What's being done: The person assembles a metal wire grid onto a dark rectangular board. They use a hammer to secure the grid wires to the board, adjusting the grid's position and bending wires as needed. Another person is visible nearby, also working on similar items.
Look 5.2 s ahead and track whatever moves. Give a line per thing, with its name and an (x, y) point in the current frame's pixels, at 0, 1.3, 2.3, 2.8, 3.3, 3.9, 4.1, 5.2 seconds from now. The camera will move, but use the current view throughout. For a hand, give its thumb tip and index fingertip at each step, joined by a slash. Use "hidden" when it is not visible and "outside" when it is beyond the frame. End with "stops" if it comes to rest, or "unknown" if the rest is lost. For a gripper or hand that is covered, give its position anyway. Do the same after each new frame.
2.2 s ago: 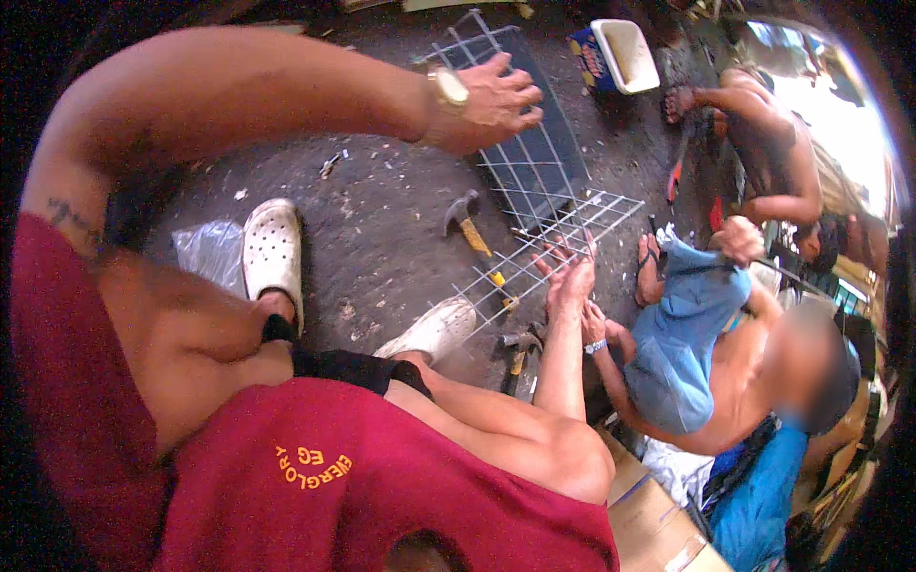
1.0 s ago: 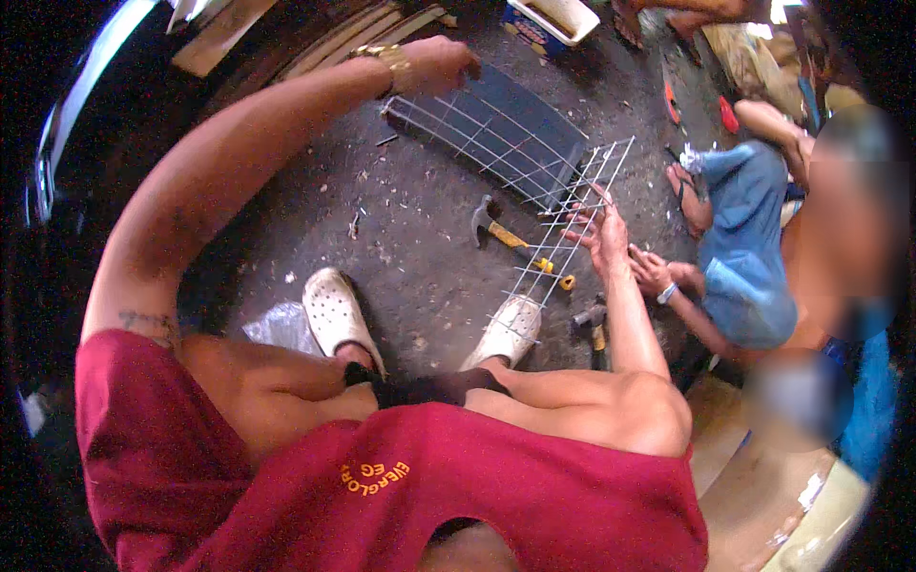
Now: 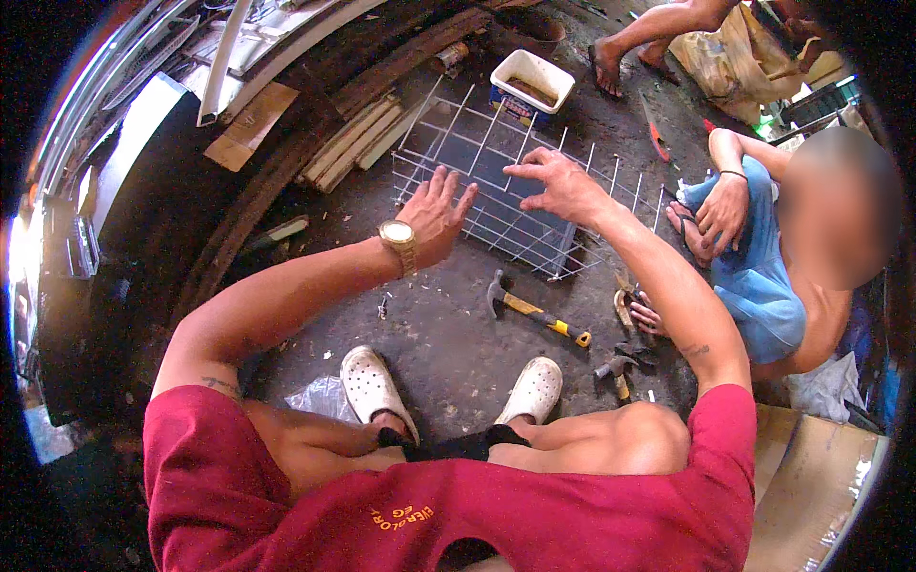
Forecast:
metal wire grid panel: (527, 169) (540, 188) (533, 194) (534, 194) (523, 194) (513, 202) (513, 195) (518, 190)
left hand: (444, 219)/(474, 182) (434, 202)/(457, 175) (467, 171)/(474, 162) (477, 166)/(478, 159) (373, 86)/(369, 74) (396, 113)/(390, 112) (389, 124)/(388, 118) (466, 249)/(493, 225)
right hand: (525, 206)/(506, 169) (503, 211)/(483, 177) (528, 208)/(510, 175) (533, 211)/(518, 182) (542, 208)/(522, 178) (534, 209)/(518, 179) (527, 213)/(509, 184) (513, 213)/(490, 187)

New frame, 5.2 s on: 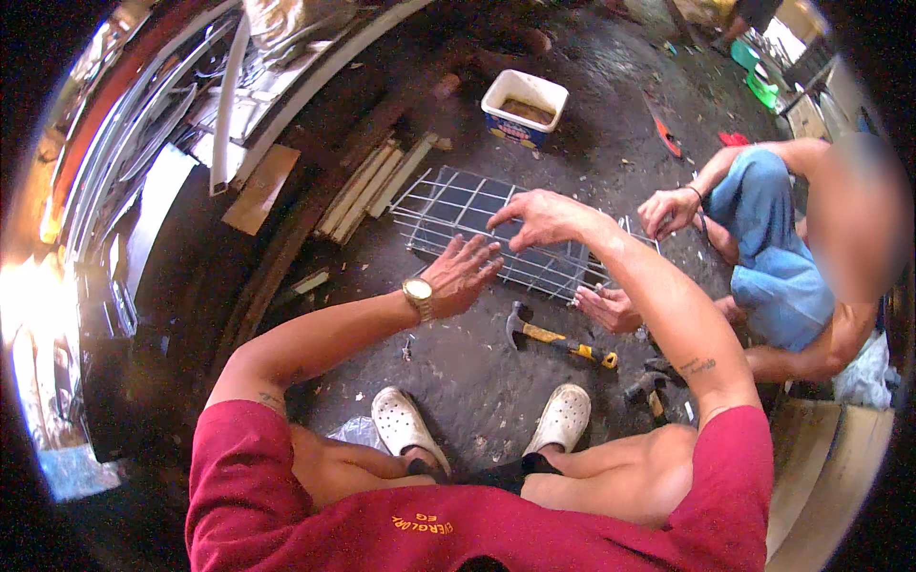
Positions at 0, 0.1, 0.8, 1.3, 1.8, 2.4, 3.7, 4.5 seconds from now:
metal wire grid panel: (515, 226) (516, 224) (595, 199) (613, 208) (604, 204) stops
left hand: (479, 287)/(501, 260) (478, 285)/(501, 261) (473, 291)/(497, 270) (470, 305)/(492, 286) (474, 302)/(491, 287) (406, 353)/(414, 341) (419, 264)/(416, 256) (419, 268)/(418, 268)
right hand: (516, 248)/(491, 223) (515, 241)/(491, 217) (569, 198)/(562, 169) (597, 206)/(605, 186) (550, 218)/(547, 200) (546, 274)/(531, 251) (546, 277)/(544, 265) (546, 277)/(544, 266)

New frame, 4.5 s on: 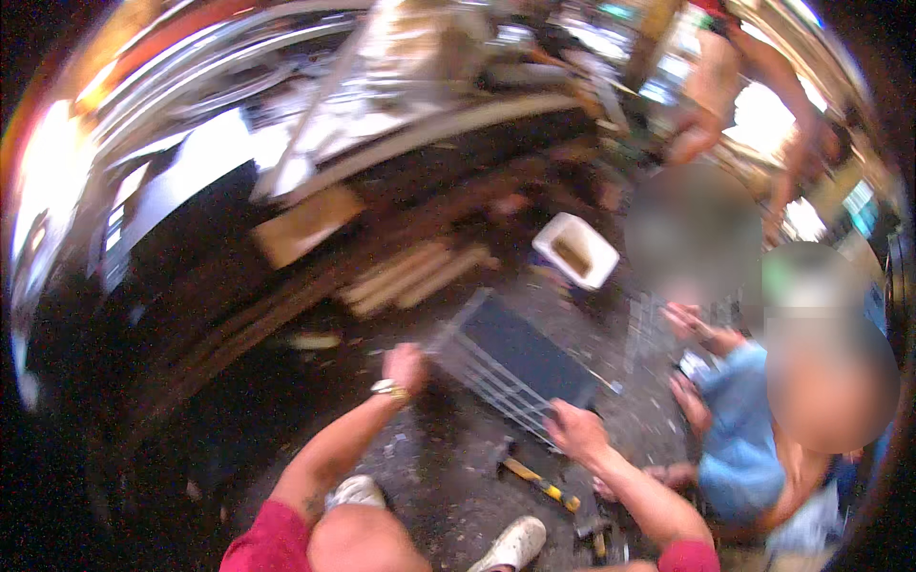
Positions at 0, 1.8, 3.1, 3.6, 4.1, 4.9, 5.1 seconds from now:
metal wire grid panel: (494, 386) (501, 386) (511, 398) stops
left hand: (419, 366)/(417, 364) (493, 369)/(490, 363) (486, 379)/(483, 372) (486, 376)/(486, 366) (484, 374)/(485, 363) (489, 370)/(495, 364) (490, 372)/(496, 364)

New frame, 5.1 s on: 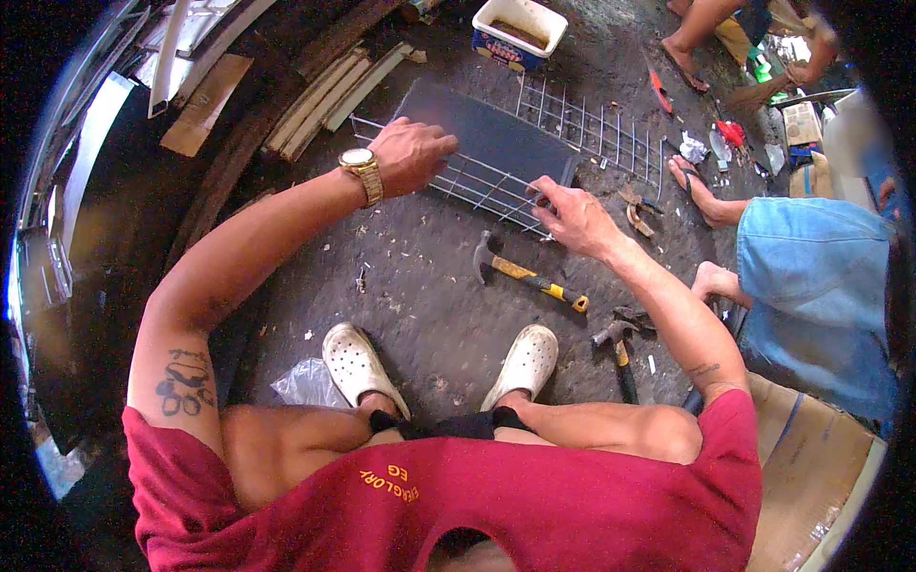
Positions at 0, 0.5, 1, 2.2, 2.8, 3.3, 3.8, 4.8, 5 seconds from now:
right hand: (539, 210)/(535, 190) (532, 213)/(530, 188) (602, 131)/(594, 122) (574, 168)/(571, 161) (573, 170)/(569, 163) (571, 172)/(568, 164) (566, 175)/(564, 167) (541, 201)/(540, 186) (542, 203)/(541, 185)

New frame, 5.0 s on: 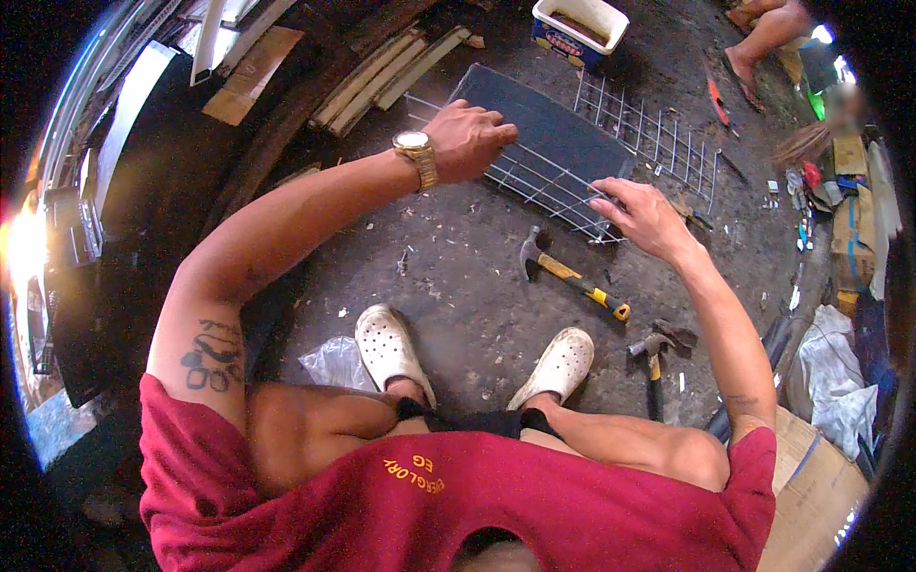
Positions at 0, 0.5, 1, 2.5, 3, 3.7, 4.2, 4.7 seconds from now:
left hand: (492, 149)/(505, 139) (497, 145)/(503, 139) (495, 147)/(502, 139) (476, 146)/(478, 139) (477, 146)/(477, 140) (478, 149)/(479, 143) (483, 150)/(484, 145) (488, 150)/(487, 147)
right hand: (597, 204)/(596, 186) (596, 204)/(594, 187) (592, 204)/(590, 183) (572, 210)/(576, 192) stops

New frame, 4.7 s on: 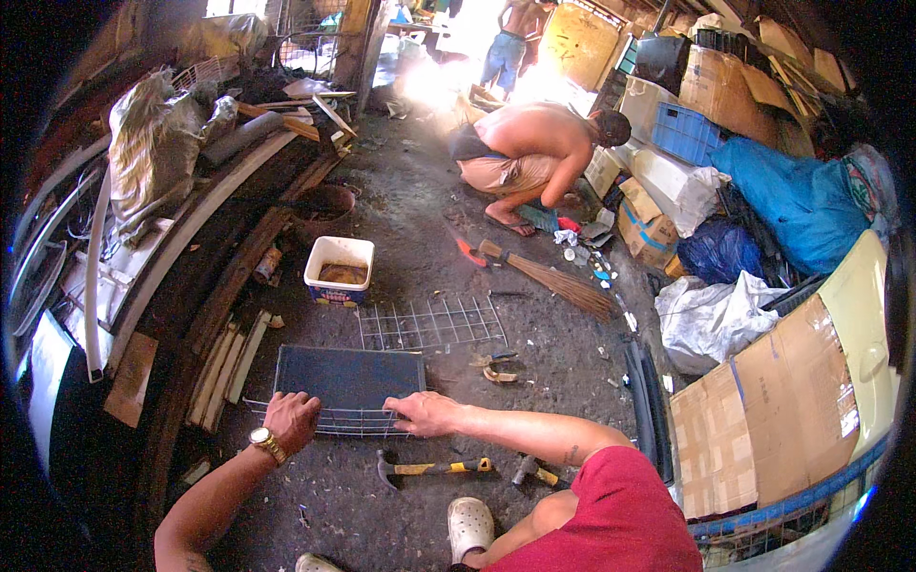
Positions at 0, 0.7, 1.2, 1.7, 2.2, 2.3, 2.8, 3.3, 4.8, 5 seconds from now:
small metal nail: hidden hidden (449, 379) (449, 384) (421, 392) (420, 453) (420, 453) (428, 454) (452, 399) (465, 422)
right hand: (398, 425)/(389, 408) (447, 371)/(444, 362) (475, 430)/(473, 423) (454, 383)/(457, 378) (422, 391)/(421, 385) (431, 382)/(431, 377) (455, 449)/(455, 445) (443, 453)/(443, 447) (453, 396)/(452, 396) (465, 422)/(464, 422)

